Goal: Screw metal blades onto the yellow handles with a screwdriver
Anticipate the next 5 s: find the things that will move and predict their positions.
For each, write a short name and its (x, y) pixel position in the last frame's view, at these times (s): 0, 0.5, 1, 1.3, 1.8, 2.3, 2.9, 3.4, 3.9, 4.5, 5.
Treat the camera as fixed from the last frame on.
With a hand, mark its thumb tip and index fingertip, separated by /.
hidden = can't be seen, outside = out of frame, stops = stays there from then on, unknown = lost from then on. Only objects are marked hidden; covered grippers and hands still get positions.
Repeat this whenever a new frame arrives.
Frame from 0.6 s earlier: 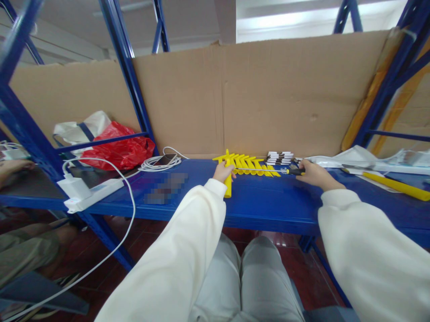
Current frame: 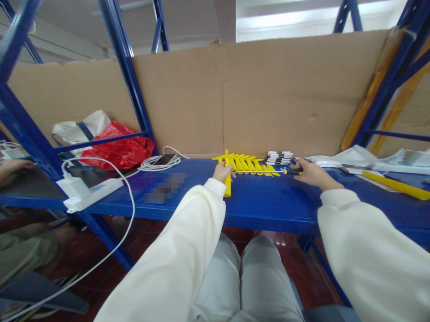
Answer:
yellow plastic scraper handle: (228, 174) (227, 175) (227, 174) (227, 173) (239, 173) (272, 170) (279, 170) (277, 170) (278, 171) (266, 168) (230, 170)
black and yellow screwdriver: (281, 172) (281, 172) (280, 172) (277, 176) (261, 178) (270, 179) stops
left hand: (232, 169)/(232, 164) (232, 169)/(234, 164) (234, 168)/(232, 163) (232, 168)/(233, 162) (245, 167)/(245, 160) (281, 164)/(277, 160) (286, 163)/(286, 159) (284, 165)/(286, 162) (283, 164)/(286, 162) (272, 161)/(275, 156) (241, 163)/(233, 150)
right hand: (295, 176)/(294, 170) (293, 175)/(293, 169) (294, 176)/(294, 170) (291, 180)/(289, 174) (269, 181)/(270, 181) (274, 168)/(275, 170) (279, 165)/(286, 168) (291, 171)/(294, 174) (287, 175)/(286, 177) (287, 172)/(278, 172) (289, 173)/(279, 175)

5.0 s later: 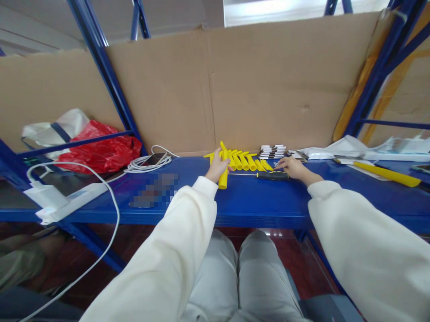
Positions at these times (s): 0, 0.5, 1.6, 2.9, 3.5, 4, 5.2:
black and yellow screwdriver: (256, 174) (256, 174) (272, 168) (278, 156) stops
right hand: (283, 167)/(273, 169) (279, 160)/(276, 164) (284, 168)/(280, 164) (287, 160)/(286, 158) (288, 160)/(285, 157) (287, 159)/(285, 158) (287, 158)/(289, 155)

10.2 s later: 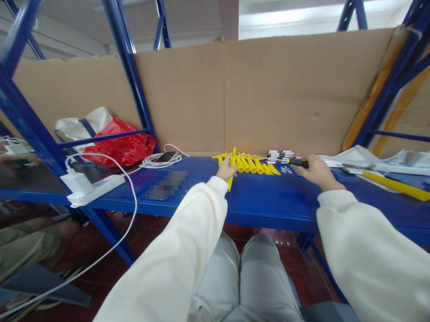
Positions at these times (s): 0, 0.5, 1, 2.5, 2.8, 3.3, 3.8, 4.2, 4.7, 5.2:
black and yellow screwdriver: (285, 160) (285, 163) (285, 165) (283, 165) (285, 165) stops
right hand: (295, 166)/(296, 161) (293, 167)/(297, 162) (294, 170)/(297, 165) (294, 171)/(294, 167) (295, 172)/(297, 169) (295, 173)/(296, 171) (294, 173)/(292, 172) (293, 176)/(292, 173) (293, 177)/(293, 174) (295, 176)/(297, 173)

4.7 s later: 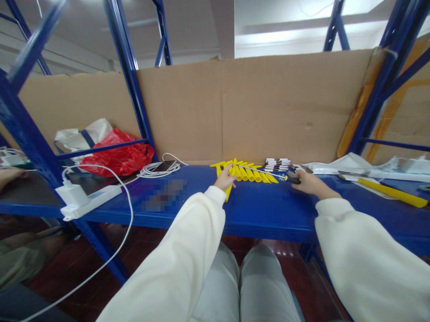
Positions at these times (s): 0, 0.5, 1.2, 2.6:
yellow plastic scraper handle: (230, 181) (230, 180) (232, 180) (261, 181)
black and yellow screwdriver: (282, 177) (283, 176) (276, 183) (264, 187)
left hand: (238, 175)/(232, 163) (239, 174)/(233, 162) (239, 176)/(236, 162) (262, 187)/(270, 171)
right hand: (291, 184)/(292, 181) (293, 184)/(295, 180) (289, 187)/(289, 183) (268, 173)/(273, 179)

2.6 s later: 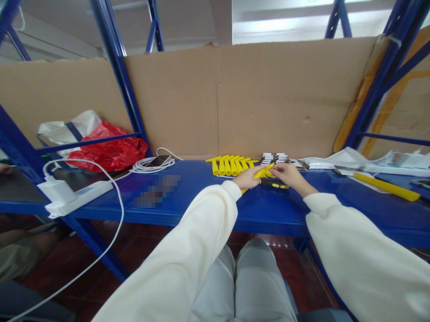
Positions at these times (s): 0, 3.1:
yellow plastic scraper handle: (258, 176) (250, 162)
left hand: (259, 182)/(267, 166) (239, 176)/(257, 163)

